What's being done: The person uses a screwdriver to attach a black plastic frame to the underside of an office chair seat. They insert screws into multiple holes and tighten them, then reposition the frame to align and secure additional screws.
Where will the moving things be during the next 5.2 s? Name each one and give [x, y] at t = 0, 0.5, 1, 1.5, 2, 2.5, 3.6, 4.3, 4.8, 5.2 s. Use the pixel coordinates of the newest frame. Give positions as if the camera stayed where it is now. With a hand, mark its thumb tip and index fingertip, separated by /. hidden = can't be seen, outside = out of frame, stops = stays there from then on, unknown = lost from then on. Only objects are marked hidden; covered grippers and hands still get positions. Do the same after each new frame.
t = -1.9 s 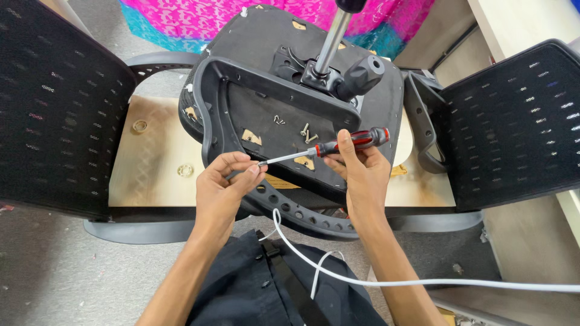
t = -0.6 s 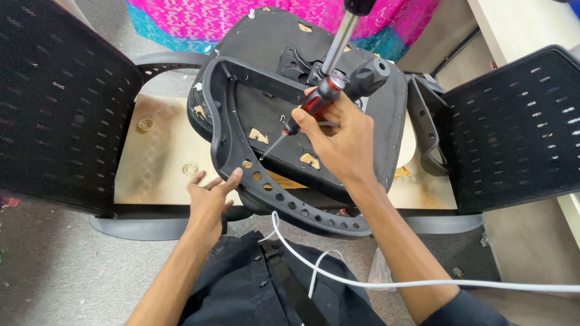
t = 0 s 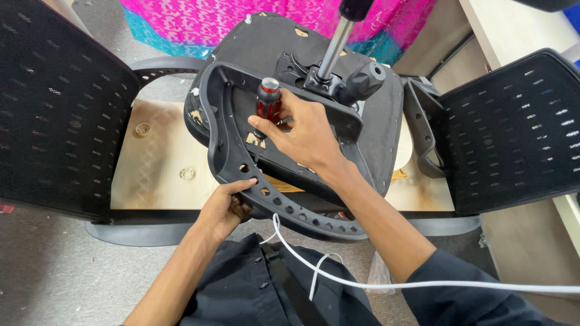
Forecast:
red and black screwdriver: [263, 121] [265, 122] [273, 126] [254, 125] [253, 125] [250, 125] [250, 128] [249, 126] [255, 126] [249, 134]
left hand: [252, 182]/[250, 179] [251, 182]/[249, 178] [235, 173]/[192, 154] [254, 158]/[246, 144] [258, 152]/[246, 139] [258, 153]/[244, 129] [255, 151]/[244, 135] [227, 148]/[180, 125] [252, 178]/[256, 171] [255, 177]/[256, 168]
right hand: [252, 122]/[265, 107] [252, 125]/[270, 106] [250, 129]/[273, 111] [246, 141]/[256, 115] [236, 143]/[258, 120] [241, 146]/[252, 119] [237, 147]/[254, 118] [237, 148]/[254, 121] [239, 145]/[256, 124] [245, 155]/[252, 130]

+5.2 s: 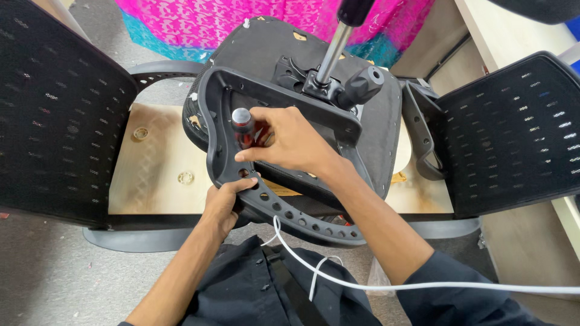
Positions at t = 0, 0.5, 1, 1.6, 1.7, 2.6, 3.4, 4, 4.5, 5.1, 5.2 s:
red and black screwdriver: [246, 139] [254, 134] [253, 134] [258, 131] [257, 134] [252, 133] [250, 132] [252, 131] [249, 131] [240, 130] [240, 132]
right hand: [241, 161]/[248, 136] [241, 147]/[257, 123] [250, 155]/[257, 135] [242, 150]/[257, 136] [239, 158]/[247, 137] [239, 148]/[258, 135] [241, 156]/[248, 139] [232, 148]/[256, 140] [240, 154]/[242, 138] [231, 152]/[249, 137] [230, 151]/[250, 140]

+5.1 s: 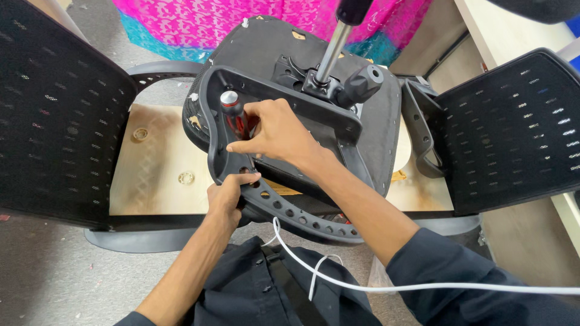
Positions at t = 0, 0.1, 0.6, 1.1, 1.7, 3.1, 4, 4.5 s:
red and black screwdriver: [241, 129] [241, 131] [254, 128] [258, 130] [259, 132] [252, 132] [243, 133] [252, 136]
right hand: [232, 150]/[250, 135] [232, 150]/[251, 139] [240, 139]/[261, 136] [245, 86]/[245, 109] [270, 88]/[255, 108] [257, 85]/[246, 106] [239, 88]/[232, 119] [243, 91]/[248, 128]

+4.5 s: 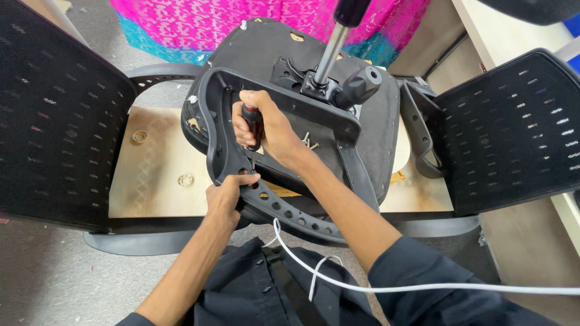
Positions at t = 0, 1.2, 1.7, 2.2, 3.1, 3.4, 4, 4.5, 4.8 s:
right hand: [243, 91]/[248, 128] [248, 93]/[236, 120] [245, 90]/[245, 117] [248, 100]/[238, 119] [256, 93]/[239, 113] [246, 94]/[246, 126] [245, 109]/[241, 136] [252, 94]/[245, 124] [246, 101]/[242, 128]

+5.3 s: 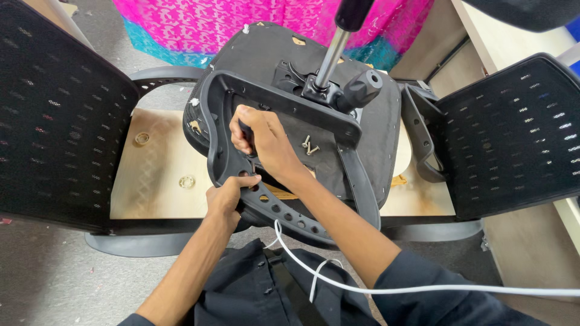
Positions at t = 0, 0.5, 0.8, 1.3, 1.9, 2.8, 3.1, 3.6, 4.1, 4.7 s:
right hand: [245, 110]/[245, 139] [248, 101]/[238, 125] [235, 115]/[238, 144] [231, 119]/[244, 147] [238, 102]/[244, 133] [247, 89]/[250, 123] [246, 101]/[259, 128] [254, 91]/[254, 124] [237, 103]/[244, 134] [250, 91]/[251, 125]

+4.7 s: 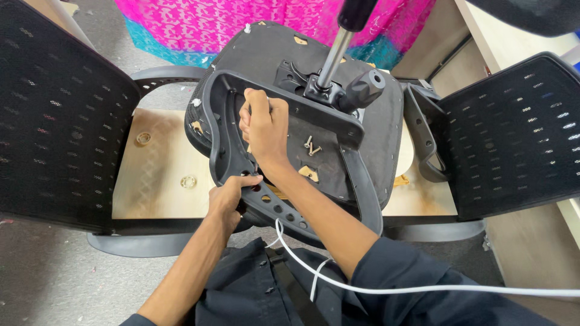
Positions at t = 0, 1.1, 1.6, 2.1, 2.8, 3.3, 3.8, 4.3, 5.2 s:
red and black screwdriver: [253, 136] [257, 134] [247, 132] [257, 124] [253, 131] [264, 129] [260, 136] [250, 134] [248, 138]
right hand: [251, 90]/[253, 124] [250, 96]/[252, 129] [226, 96]/[242, 128] [237, 96]/[244, 127] [238, 87]/[250, 114] [253, 86]/[261, 122] [258, 94]/[263, 129] [248, 95]/[244, 128] [238, 99]/[241, 133]

